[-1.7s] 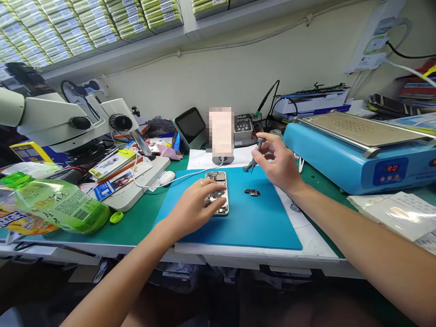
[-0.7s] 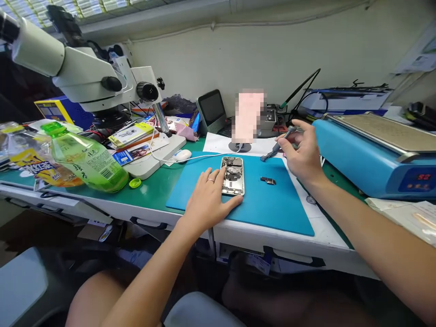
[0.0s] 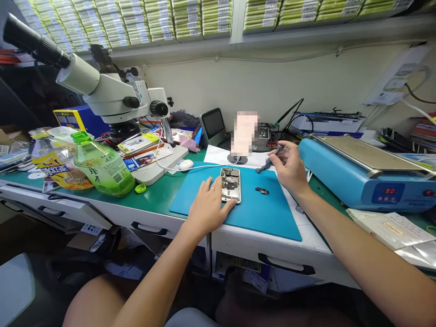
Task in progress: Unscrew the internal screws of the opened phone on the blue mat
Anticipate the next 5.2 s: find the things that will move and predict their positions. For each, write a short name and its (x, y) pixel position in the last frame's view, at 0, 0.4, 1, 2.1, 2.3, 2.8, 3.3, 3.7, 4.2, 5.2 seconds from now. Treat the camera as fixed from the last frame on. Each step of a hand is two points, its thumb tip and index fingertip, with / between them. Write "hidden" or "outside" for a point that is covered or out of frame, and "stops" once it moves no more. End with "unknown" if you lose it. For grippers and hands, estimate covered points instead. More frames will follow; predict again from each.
dark gray precision screwdriver: (274, 157) (271, 159) (265, 160) (247, 167) (247, 168) (245, 169) (247, 165) stops
left hand: (234, 198)/(221, 177) (235, 200)/(223, 179) (230, 197)/(223, 178) (238, 198)/(227, 172) (229, 196)/(222, 170) (234, 200)/(223, 176) (230, 211)/(250, 166) (224, 203)/(239, 160) (221, 163)/(208, 167) (220, 175)/(206, 175)
right hand: (270, 155)/(275, 142) (266, 157)/(269, 145) (262, 158)/(264, 144) (244, 165)/(243, 153) (245, 165)/(243, 153) (242, 167)/(240, 154) (245, 167)/(247, 150) (247, 168)/(249, 151) (246, 163)/(248, 151) (243, 166)/(243, 152)

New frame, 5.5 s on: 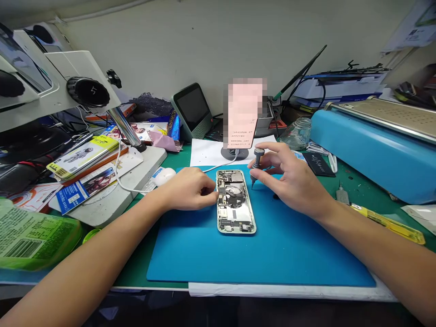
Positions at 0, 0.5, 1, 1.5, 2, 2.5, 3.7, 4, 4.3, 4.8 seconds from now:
dark gray precision screwdriver: (257, 166) (257, 169) (261, 166) (279, 145) (283, 149) (264, 165) (236, 193) (243, 186) (249, 180) (254, 171)
left hand: (217, 195)/(199, 199) (219, 190)/(202, 198) (218, 198)/(202, 198) (216, 199)/(201, 199) (214, 201)/(199, 199) (218, 204)/(199, 204) (223, 210)/(199, 206) stops
right hand: (250, 171)/(253, 149) (252, 171)/(254, 152) (254, 171)/(265, 151) (274, 151)/(281, 124) (269, 149)/(285, 118) (253, 174)/(257, 140) (235, 199)/(230, 174) (239, 192)/(240, 157) (244, 185)/(244, 155) (246, 179)/(249, 155)

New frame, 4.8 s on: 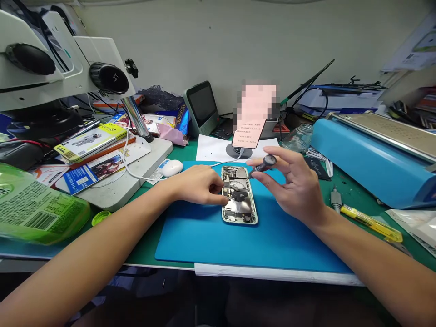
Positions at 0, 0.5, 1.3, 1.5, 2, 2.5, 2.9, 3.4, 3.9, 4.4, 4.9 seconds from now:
dark gray precision screwdriver: (262, 166) (295, 146) (311, 154) (311, 153) (311, 155) (313, 155) (310, 157) (302, 158) (299, 161) (298, 161) (328, 152)
right hand: (253, 174)/(261, 151) (283, 145)/(299, 127) (317, 128)/(301, 124) (283, 146)/(296, 133) (279, 153)/(289, 148) (278, 152)/(289, 161) (274, 152)/(285, 161) (271, 153)/(281, 161) (274, 156)/(280, 162) (274, 156)/(276, 155) (333, 125)/(333, 148)

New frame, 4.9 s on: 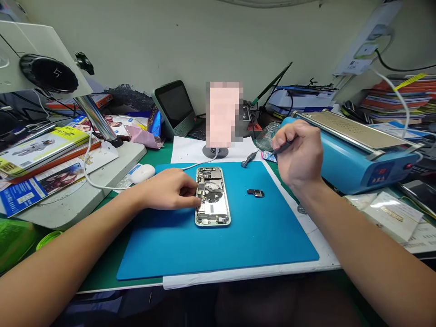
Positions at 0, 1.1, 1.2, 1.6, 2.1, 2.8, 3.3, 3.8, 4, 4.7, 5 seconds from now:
dark gray precision screwdriver: (284, 146) (242, 162) (237, 165) (241, 167) (228, 160) stops
silver-gray precision screwdriver: (302, 209) hidden hidden hidden (300, 204) (253, 174) (205, 189) (190, 201) (189, 203) (186, 206) (174, 213)
right hand: (290, 120)/(292, 142) (239, 163)/(232, 163) (242, 162)/(231, 164) (241, 158)/(231, 162) (301, 191)/(291, 197) (259, 163)/(245, 169) (220, 170)/(210, 185) (203, 191)/(213, 182) (204, 192)/(206, 190) (201, 194)/(200, 198) (197, 205)/(177, 187)

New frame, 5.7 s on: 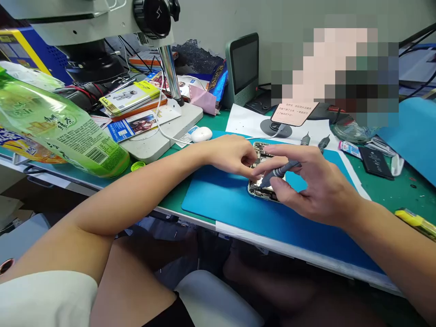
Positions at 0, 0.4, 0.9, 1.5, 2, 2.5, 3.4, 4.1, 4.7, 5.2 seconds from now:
silver-gray precision screwdriver: (279, 173) (280, 172) (279, 170) (283, 167) (288, 163) (319, 143) (344, 128) (326, 135) (317, 152) (299, 159)
left hand: (258, 177)/(240, 168) (262, 179)/(243, 171) (263, 178)/(244, 173) (264, 179)/(241, 170) (255, 167)/(248, 168) (272, 172)/(263, 172) (250, 163)/(242, 165) (262, 189)/(249, 186) (258, 160)/(245, 162) (258, 161)/(244, 161)
right hand: (266, 179)/(261, 154) (270, 181)/(262, 151) (270, 180)/(264, 150) (270, 175)/(267, 148) (272, 165)/(278, 140) (298, 141)/(318, 116) (320, 125)/(349, 102) (305, 133)/(324, 110) (291, 154)/(303, 130) (285, 157)/(291, 133)

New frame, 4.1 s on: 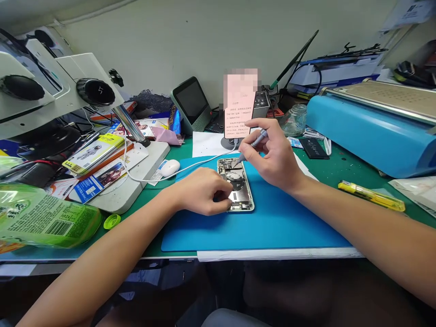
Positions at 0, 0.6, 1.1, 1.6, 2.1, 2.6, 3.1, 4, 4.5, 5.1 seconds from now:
dark gray precision screwdriver: (270, 145) (270, 145) (270, 145) (270, 145) (270, 145) (270, 145) (263, 145) (271, 116) (259, 146) (240, 174)
silver-gray precision screwdriver: (253, 145) (247, 162) (239, 171) (293, 125) (304, 118) (284, 140) hidden hidden hidden (283, 157)
left hand: (228, 202)/(215, 203) (219, 176)/(209, 181) (219, 177)/(208, 181) (221, 177)/(210, 183) (221, 177)/(211, 184) (221, 177)/(212, 184) (223, 177)/(212, 184) (222, 178)/(213, 185) (222, 177)/(214, 184) (221, 178)/(209, 184)
right hand: (241, 147)/(244, 128) (234, 167)/(230, 150) (232, 170)/(224, 153) (302, 91)/(291, 93) (309, 88)/(295, 127) (262, 141)/(260, 134) (270, 145)/(259, 142) (268, 122)/(264, 125) (241, 151)/(258, 146) (234, 163)/(239, 165)

